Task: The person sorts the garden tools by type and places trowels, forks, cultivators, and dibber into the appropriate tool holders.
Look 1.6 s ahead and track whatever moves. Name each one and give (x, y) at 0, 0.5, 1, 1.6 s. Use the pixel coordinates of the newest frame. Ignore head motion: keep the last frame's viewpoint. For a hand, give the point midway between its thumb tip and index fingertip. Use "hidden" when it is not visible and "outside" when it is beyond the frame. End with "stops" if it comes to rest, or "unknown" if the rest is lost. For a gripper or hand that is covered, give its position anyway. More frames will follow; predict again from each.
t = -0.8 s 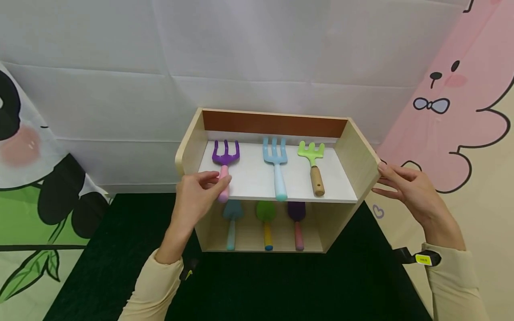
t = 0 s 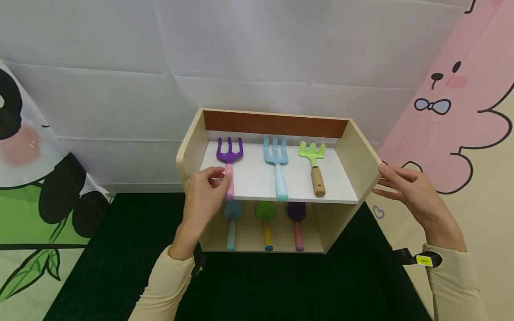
left hand: (221, 172) (220, 175) (214, 183) (204, 198)

